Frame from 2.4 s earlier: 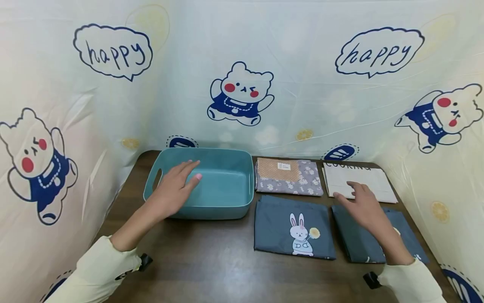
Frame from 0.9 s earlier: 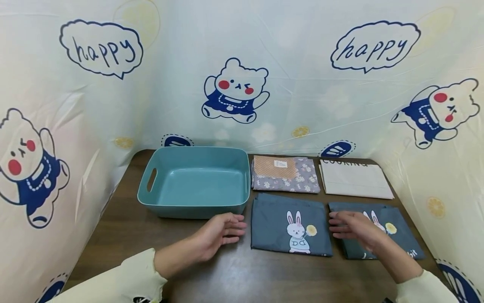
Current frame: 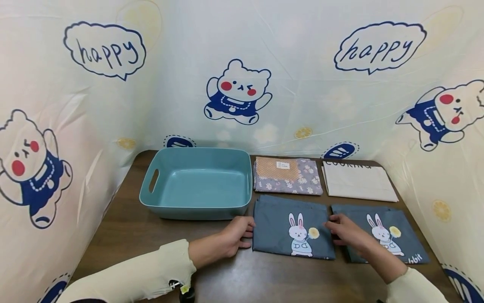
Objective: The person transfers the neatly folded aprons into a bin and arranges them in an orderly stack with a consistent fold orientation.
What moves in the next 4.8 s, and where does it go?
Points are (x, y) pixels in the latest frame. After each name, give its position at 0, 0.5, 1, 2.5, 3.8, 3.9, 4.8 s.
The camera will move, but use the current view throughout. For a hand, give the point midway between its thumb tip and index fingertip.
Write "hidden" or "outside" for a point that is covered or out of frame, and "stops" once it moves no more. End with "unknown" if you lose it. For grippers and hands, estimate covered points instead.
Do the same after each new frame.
blue-gray folded apron with rabbit print: (293, 227) (289, 229) (290, 230) (303, 226) (308, 222) (308, 223) (302, 218)
left hand: (248, 226) (246, 228) (247, 225) (261, 222) (264, 215) (263, 215) (256, 210)
right hand: (321, 221) (317, 225) (317, 226) (330, 220) (334, 216) (334, 216) (331, 212)

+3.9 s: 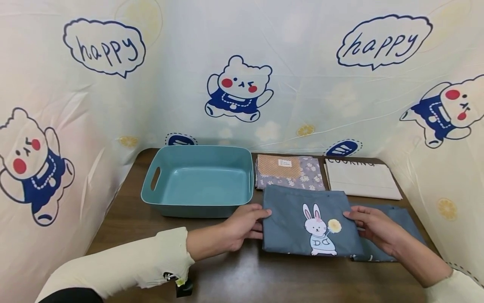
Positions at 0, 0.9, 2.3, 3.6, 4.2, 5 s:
blue-gray folded apron with rabbit print: (310, 221) (304, 216) (291, 206) (273, 195) (264, 190) (252, 185)
left hand: (265, 214) (257, 209) (243, 197) (224, 184) (215, 181) (204, 177)
right hand: (336, 214) (333, 210) (322, 200) (307, 188) (297, 182) (285, 176)

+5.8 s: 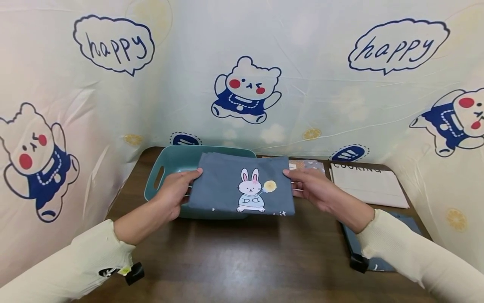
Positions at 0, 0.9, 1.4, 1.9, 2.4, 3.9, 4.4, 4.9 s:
blue-gray folded apron with rabbit print: (242, 183) (225, 178) (212, 174) (207, 173) (207, 173) (208, 190) stops
left hand: (195, 173) (177, 165) (165, 163) (159, 164) (159, 164) (172, 166) (213, 176) (263, 193)
right hand: (276, 175) (258, 169) (245, 165) (237, 164) (237, 166) (245, 162) (284, 161) (317, 169)

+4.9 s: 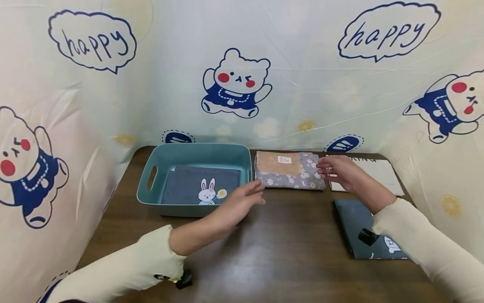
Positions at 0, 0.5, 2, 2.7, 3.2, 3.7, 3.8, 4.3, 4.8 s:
purple floral folded apron with orange pocket: (289, 170) (289, 170) (296, 180) (299, 183) (304, 183) (310, 183) (311, 183) (316, 181) (317, 177)
left hand: (255, 188) (266, 190) (265, 190) (266, 190) (274, 185) (276, 184) (276, 184) (281, 180) (277, 173)
right hand: (311, 162) (317, 170) (317, 177) (315, 176) (320, 175) (328, 176) (328, 176) (334, 176) (337, 176)

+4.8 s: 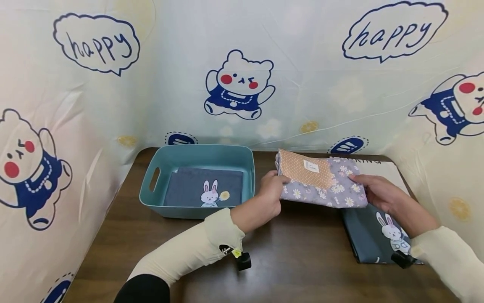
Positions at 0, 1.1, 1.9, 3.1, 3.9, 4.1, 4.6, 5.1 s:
purple floral folded apron with orange pocket: (321, 179) (315, 176) (305, 173) (293, 171) (287, 172) (284, 172) (279, 170) (271, 171)
left hand: (280, 175) (271, 172) (259, 170) (246, 167) (239, 168) (236, 168) (230, 167) (223, 169)
right hand: (342, 178) (340, 175) (332, 171) (324, 172) (317, 169) (315, 168) (310, 165) (303, 166)

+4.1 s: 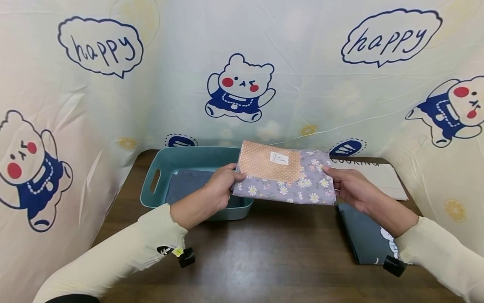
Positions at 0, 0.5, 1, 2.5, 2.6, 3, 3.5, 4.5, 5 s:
purple floral folded apron with orange pocket: (284, 173) (279, 172) (272, 172) (254, 173) (253, 173) (247, 171) (238, 171) (216, 172) (203, 173)
left hand: (237, 169) (231, 169) (224, 170) (206, 172) (204, 171) (199, 170) (189, 169) (162, 172) (149, 173)
right hand: (315, 170) (310, 167) (303, 167) (283, 168) (283, 168) (278, 166) (269, 165) (248, 166) (237, 168)

